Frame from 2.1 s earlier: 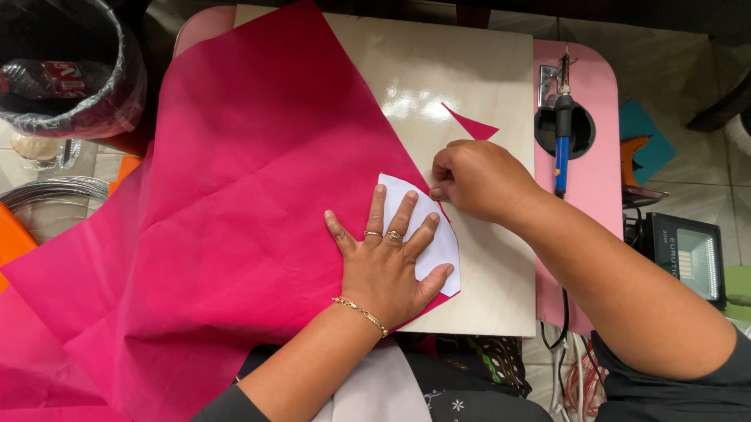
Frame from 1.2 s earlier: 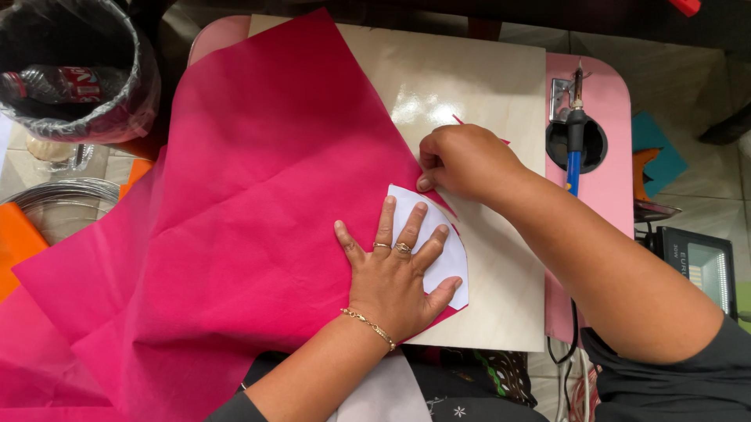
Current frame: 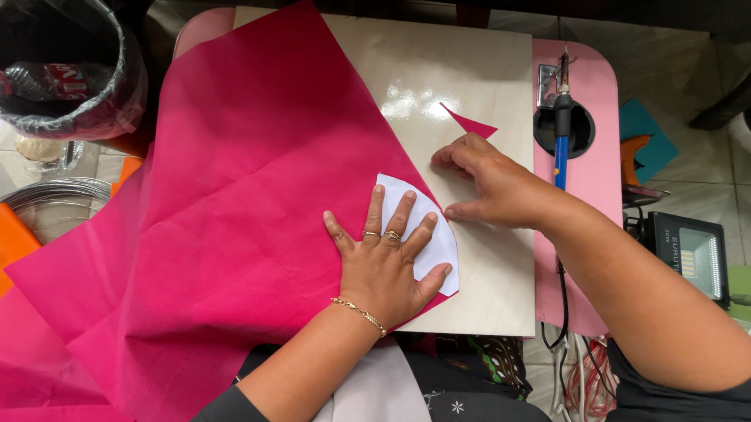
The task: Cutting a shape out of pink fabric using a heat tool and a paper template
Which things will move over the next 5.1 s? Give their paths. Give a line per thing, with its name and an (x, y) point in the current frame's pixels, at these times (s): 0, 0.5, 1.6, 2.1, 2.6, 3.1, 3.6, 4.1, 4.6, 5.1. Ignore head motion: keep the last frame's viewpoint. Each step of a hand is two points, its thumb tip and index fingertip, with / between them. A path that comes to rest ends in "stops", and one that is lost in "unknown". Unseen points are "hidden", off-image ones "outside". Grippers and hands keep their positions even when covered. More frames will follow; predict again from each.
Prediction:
blue and black soldering iron: (562, 123) (562, 123) (530, 293) (513, 281) (511, 280) (511, 279) (513, 284) (516, 290) (522, 293) (500, 172)
right hand: (449, 217)/(434, 168) (620, 157)/(592, 134) (532, 310)/(551, 317) (520, 296)/(534, 300) (516, 296)/(531, 299) (516, 297)/(532, 300) (519, 301)/(536, 306) (522, 306)/(539, 313) (528, 312)/(544, 315) (466, 213)/(487, 195)

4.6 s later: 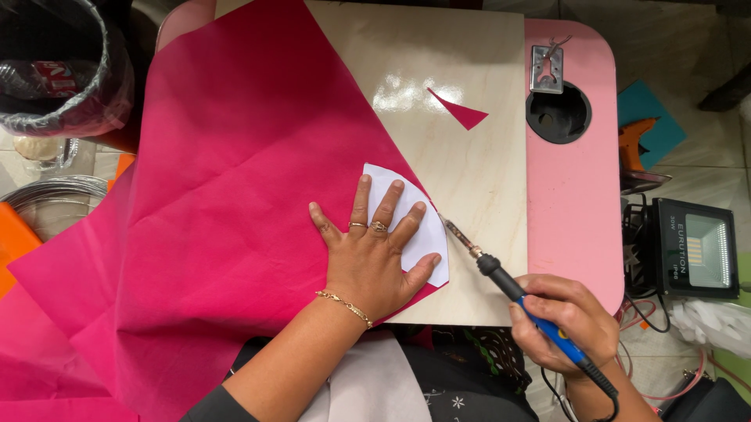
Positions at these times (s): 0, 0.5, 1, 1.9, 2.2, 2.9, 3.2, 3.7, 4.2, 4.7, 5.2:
blue and black soldering iron: (507, 285) (482, 160) (467, 159) (476, 144) (435, 129) (399, 126) (428, 112) (458, 157) (455, 160) (451, 161) (454, 173)
left hand: (438, 261)/(423, 205) (436, 261)/(421, 206) (437, 261)/(422, 206) (434, 261)/(422, 206) (435, 261)/(421, 208) (435, 260)/(421, 207) (429, 244)/(412, 201) (407, 224)/(386, 186) stops
right hand: (514, 304)/(530, 307) (449, 203)/(469, 185) (441, 196)/(455, 180) (440, 183)/(459, 173) (420, 162)/(426, 155) (391, 158)/(399, 154) (416, 148)/(424, 143) (467, 168)/(474, 160) (466, 171)/(472, 157) (458, 174)/(464, 161) (459, 190)/(468, 176)

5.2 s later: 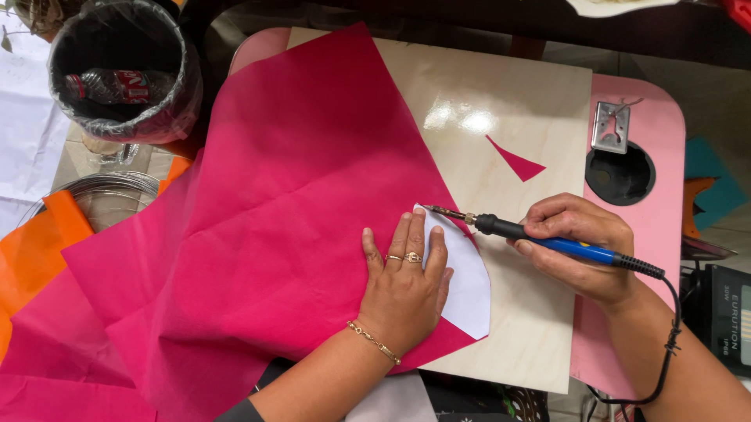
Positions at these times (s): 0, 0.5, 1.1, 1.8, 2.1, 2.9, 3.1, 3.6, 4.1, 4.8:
blue and black soldering iron: (513, 231) (519, 241) (532, 251) (545, 266) (549, 273) (531, 212) (485, 173) (475, 157) (475, 163) (468, 146)
right hand: (516, 249)/(528, 238) (525, 261)/(536, 252) (539, 272)/(548, 261) (551, 286)/(563, 278) (557, 292)/(567, 286) (513, 233)/(519, 230) (460, 210)/(474, 197) (451, 194)/(465, 183) (436, 204)/(463, 177) (430, 190)/(457, 160)

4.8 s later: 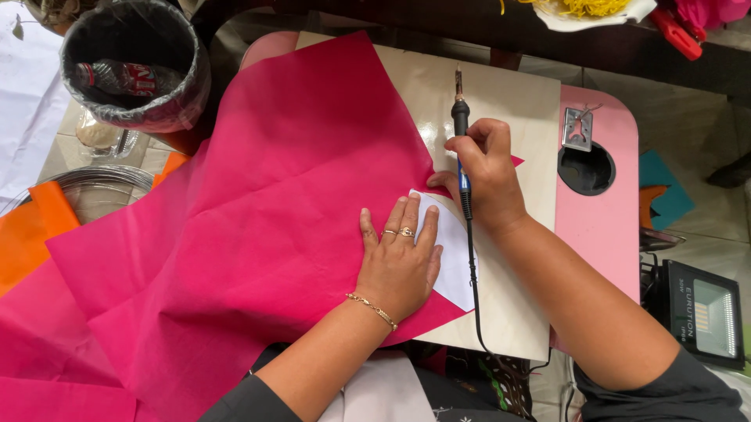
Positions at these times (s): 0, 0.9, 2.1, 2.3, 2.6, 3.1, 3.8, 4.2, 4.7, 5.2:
blue and black soldering iron: (461, 132) (540, 141) (428, 154) (416, 162) (408, 170) (404, 173) (397, 175) (396, 172) stops
left hand: (436, 249)/(435, 210) (466, 270)/(431, 221) (513, 327)/(470, 246) (514, 330)/(468, 247) stops
right hand: (427, 173)/(451, 144) (548, 150)/(553, 129) (416, 138)/(433, 143) (402, 148)/(419, 148) (396, 157)/(408, 163) (393, 160)/(407, 164) (386, 164)/(403, 166) (385, 162)/(400, 163) (383, 158)/(397, 160) (384, 155)/(399, 158)

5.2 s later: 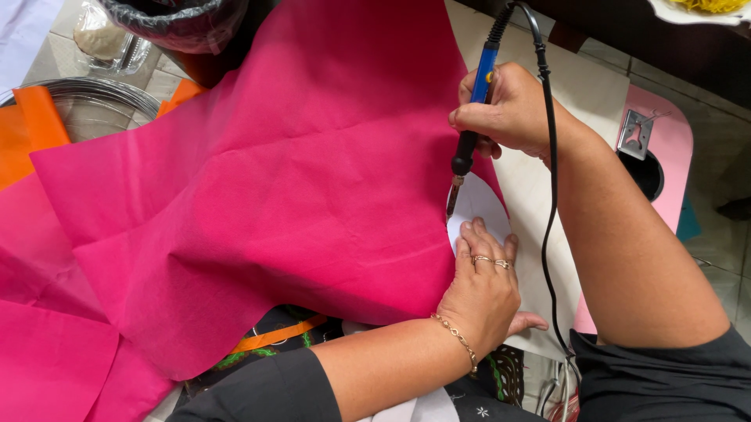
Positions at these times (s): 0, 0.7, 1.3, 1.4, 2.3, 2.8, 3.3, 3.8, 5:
blue and black soldering iron: (469, 137) (470, 134) (471, 127) (472, 127) (473, 120) (475, 116) (479, 114) (483, 108) (489, 102)
left hand: (548, 328)/(509, 236) (550, 307)/(484, 230) (551, 308)/(484, 239) (550, 309)/(485, 236) (553, 302)/(487, 227) (555, 300)/(487, 224) (548, 303)/(487, 221) (548, 303)/(488, 220) (548, 292)/(479, 220)
right hand: (459, 123)/(477, 128) (461, 118)/(478, 124) (460, 111)/(479, 117) (461, 111)/(481, 117) (462, 103)/(483, 107) (460, 100)/(483, 106) (465, 95)/(487, 101) (469, 90)/(496, 95) (480, 85)/(498, 91)

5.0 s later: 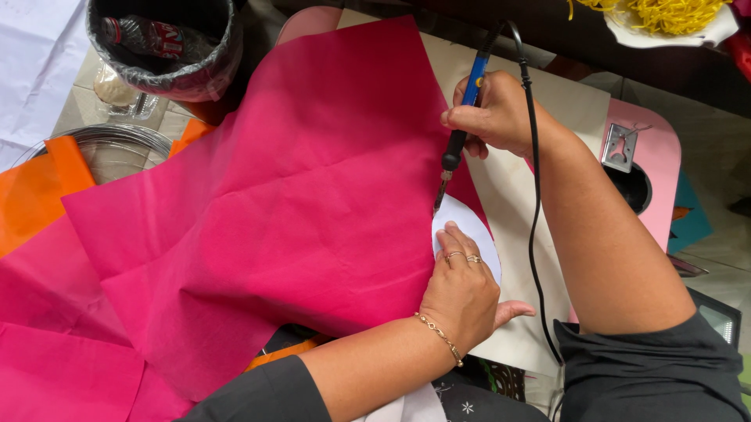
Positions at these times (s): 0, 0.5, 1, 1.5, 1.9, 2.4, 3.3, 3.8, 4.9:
blue and black soldering iron: (459, 137) (461, 134) (463, 129) (467, 127) (470, 124) (473, 122) (479, 116) stops
left hand: (533, 310)/(464, 242) (535, 305)/(461, 239) (536, 305)/(463, 235) (535, 300)/(462, 232) (536, 298)/(464, 229) (536, 297)/(464, 228) (536, 294)/(464, 229) (535, 286)/(462, 215) (534, 286)/(464, 220)
right hand: (450, 122)/(466, 126) (453, 119)/(470, 123) (453, 115)/(468, 123) (454, 111)/(471, 122) (459, 107)/(474, 118) (464, 106)/(480, 117) (467, 101)/(484, 112) (468, 98)/(484, 108) (471, 94)/(487, 102)

